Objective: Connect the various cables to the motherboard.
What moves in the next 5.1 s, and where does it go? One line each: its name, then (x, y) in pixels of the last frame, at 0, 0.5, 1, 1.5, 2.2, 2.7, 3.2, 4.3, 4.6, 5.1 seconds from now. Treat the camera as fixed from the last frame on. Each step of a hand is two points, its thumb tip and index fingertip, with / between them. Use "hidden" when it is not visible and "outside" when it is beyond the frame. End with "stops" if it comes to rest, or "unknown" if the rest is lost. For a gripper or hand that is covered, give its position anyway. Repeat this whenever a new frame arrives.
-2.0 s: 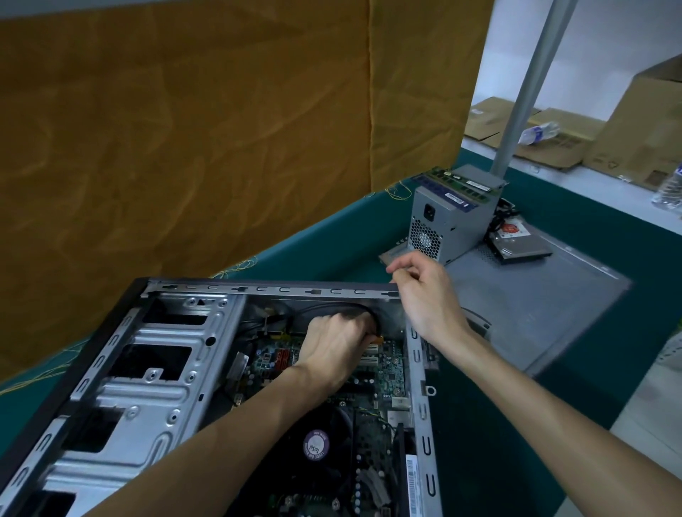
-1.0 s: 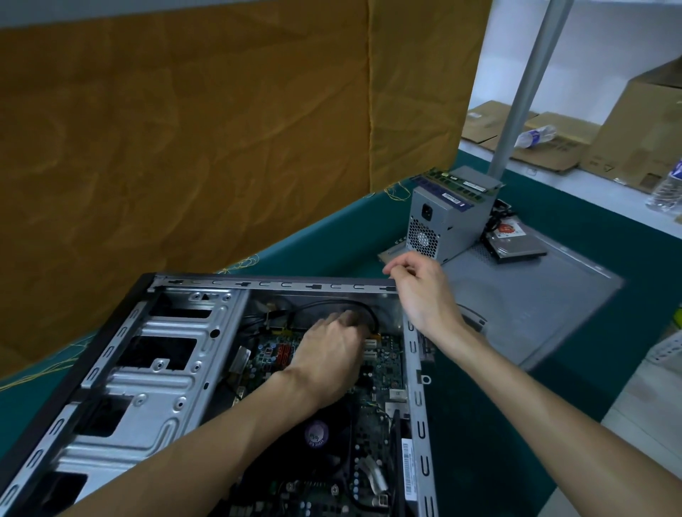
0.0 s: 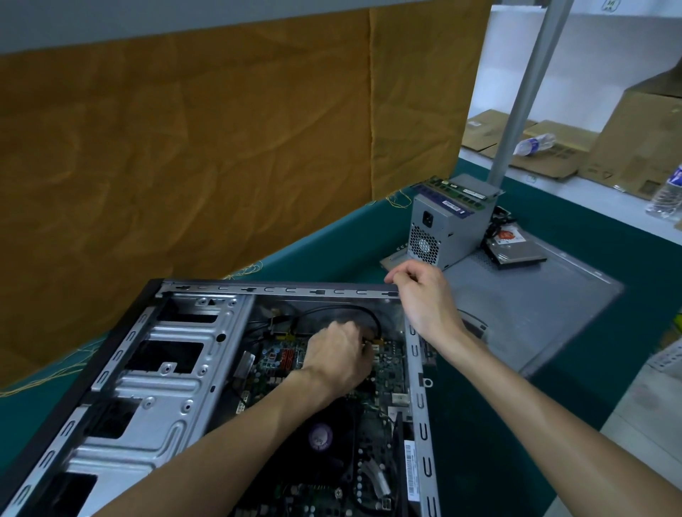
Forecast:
left hand: (368, 337)/(366, 336) (380, 332)/(373, 328) (377, 328)/(370, 327) (382, 329)/(376, 330) (379, 325)/(372, 326) (379, 327)/(369, 328) (379, 326)/(369, 325) (377, 330)/(368, 328) (368, 352)/(384, 332) (366, 361)/(380, 338)

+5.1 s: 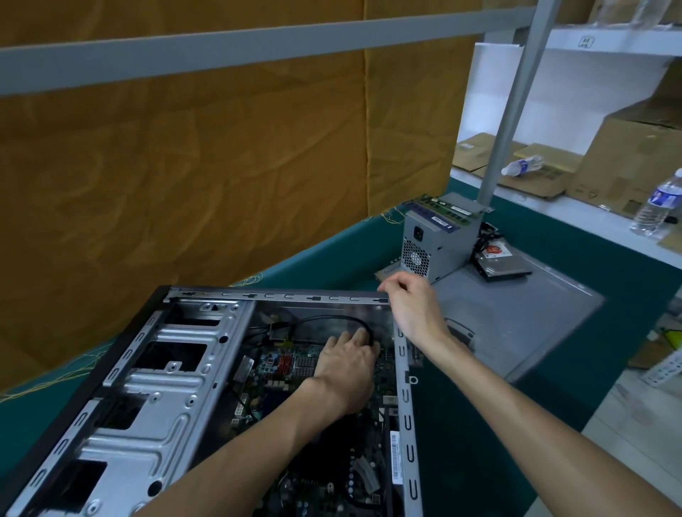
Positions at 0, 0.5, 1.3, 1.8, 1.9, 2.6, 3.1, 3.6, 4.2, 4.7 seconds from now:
thick black cable: (337, 317) (332, 308) (332, 308) (332, 308) (332, 301) (334, 307) (334, 304) (330, 303) (332, 303) (337, 303)
left hand: (359, 365)/(373, 345) (343, 373)/(367, 348) (260, 373)/(283, 323) (252, 338)/(261, 307) (253, 339)/(261, 310) (254, 338)/(267, 323) (255, 337)/(268, 325) (257, 337)/(269, 324) (333, 354)/(341, 347) (341, 348)/(349, 337)
right hand: (390, 281)/(379, 290) (386, 291)/(387, 285) (407, 322)/(408, 339) (334, 351)/(363, 329) (334, 353)/(363, 328) (361, 365)/(365, 343) (358, 368)/(362, 358) (361, 370)/(361, 357) (373, 270)/(375, 267) (369, 269)/(381, 295)

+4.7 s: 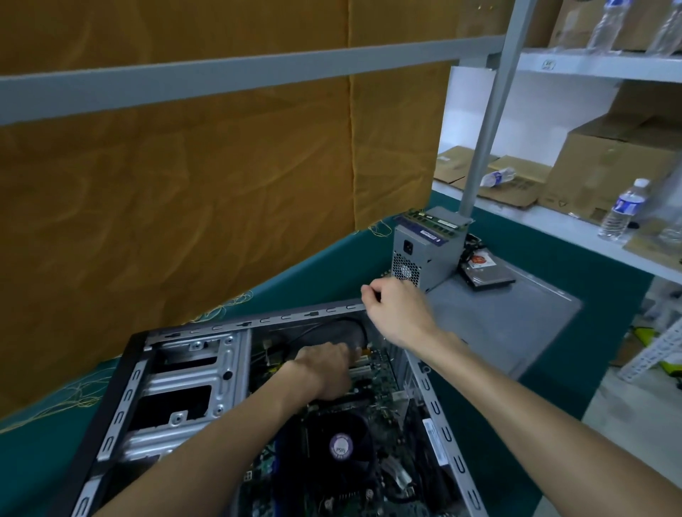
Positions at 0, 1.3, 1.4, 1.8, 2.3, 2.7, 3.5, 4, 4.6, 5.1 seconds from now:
left hand: (339, 366)/(345, 354) (360, 370)/(368, 348) (360, 373)/(369, 349) (360, 376)/(370, 346) (344, 379)/(355, 355) (338, 377)/(359, 343) (341, 369)/(346, 355) (342, 367)/(346, 357) (231, 321)/(251, 311) (229, 322)/(245, 312)
right hand: (365, 285)/(378, 311) (367, 288)/(377, 311) (366, 286)/(378, 310) (366, 288)/(378, 312) (363, 289)/(360, 294) (375, 404)/(377, 362) (374, 388)/(386, 395) (374, 374)/(380, 372) (331, 351)/(309, 320) (318, 345)/(287, 316)

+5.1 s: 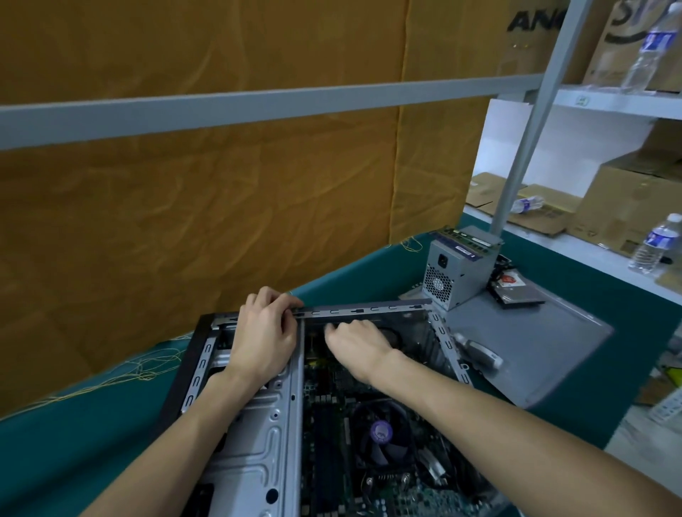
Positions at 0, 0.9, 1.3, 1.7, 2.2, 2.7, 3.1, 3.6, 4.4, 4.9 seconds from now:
thin fan cable with white connector: hidden (391, 381) (398, 356) (406, 363) (413, 369) (409, 370) (397, 381) (413, 398) stops
left hand: (286, 311)/(299, 303) (366, 387)/(364, 385) (391, 379)/(396, 375) (407, 368)/(406, 363) (409, 367)/(420, 365) (415, 350)/(414, 366) (387, 410)/(381, 402) (385, 412)/(382, 404) (383, 415)/(380, 407) (383, 416)/(379, 409)
right hand: (359, 341)/(332, 312) (409, 384)/(421, 390) (407, 364)/(407, 366) (410, 365)/(402, 366) (417, 370)/(410, 375) (411, 369)/(408, 376) (400, 373)/(407, 374) (419, 397)/(424, 391) (417, 394)/(422, 386) (414, 399)/(419, 387)

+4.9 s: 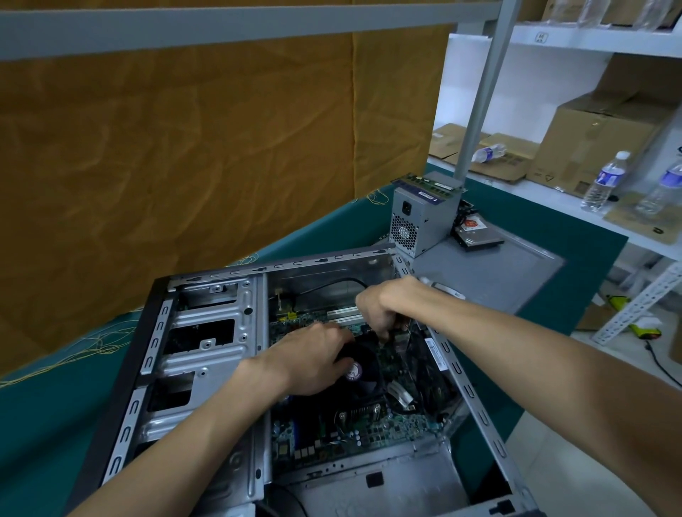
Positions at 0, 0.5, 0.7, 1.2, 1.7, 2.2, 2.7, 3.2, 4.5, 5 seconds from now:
thin fan cable with white connector: (383, 341) (383, 340) (382, 340) (358, 326) (387, 328) (389, 332) (389, 331) (386, 327) stops
left hand: (353, 357)/(349, 351) (354, 357)/(347, 350) (354, 357)/(348, 348) (364, 335)/(363, 328) (383, 336)/(384, 332) (384, 341)/(381, 335) (385, 341)/(382, 334) (379, 329)/(375, 322) (363, 319)/(372, 298) (343, 314)/(352, 305)
right hand: (383, 340)/(387, 329) (385, 337)/(383, 328) (387, 338)/(385, 331) (370, 237)/(356, 239) (377, 237)/(386, 259) (376, 238)/(382, 256) (376, 238)/(379, 252) (377, 239)/(379, 254) (376, 239)/(377, 252) (372, 279)/(363, 288)

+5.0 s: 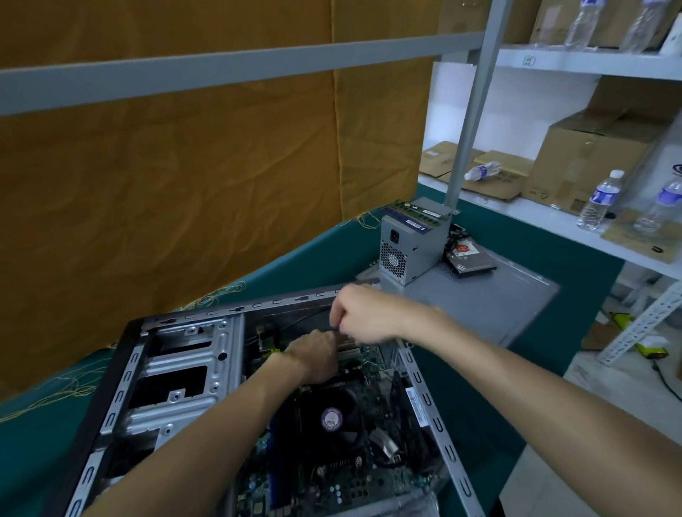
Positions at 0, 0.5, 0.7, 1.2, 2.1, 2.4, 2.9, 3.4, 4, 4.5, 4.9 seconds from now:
open desktop computer case: (280, 424) (280, 424) (280, 424) (280, 424) (280, 424) (280, 424) (280, 424) (289, 423) (298, 416) (316, 413) (319, 404)
thick black cable: (320, 311) (322, 306) (324, 307) (324, 307) (421, 366) stops
left hand: (328, 352)/(338, 339) (319, 352)/(329, 340) (318, 352)/(327, 341) (320, 351)/(351, 326) (236, 315)/(264, 308) (211, 323)/(228, 303) (213, 325)/(227, 305) (247, 365)/(245, 316) (282, 361)/(290, 323) (293, 362)/(299, 343) (257, 384)/(266, 361)
right hand: (353, 319)/(345, 326) (359, 329)/(374, 352) (363, 336)/(375, 352) (366, 366)/(361, 322) (310, 318)/(307, 306) (314, 329)/(292, 316) (290, 330)/(288, 330) (309, 294)/(321, 291) (376, 305)/(369, 293) (312, 408)/(318, 381) (295, 430)/(296, 438)

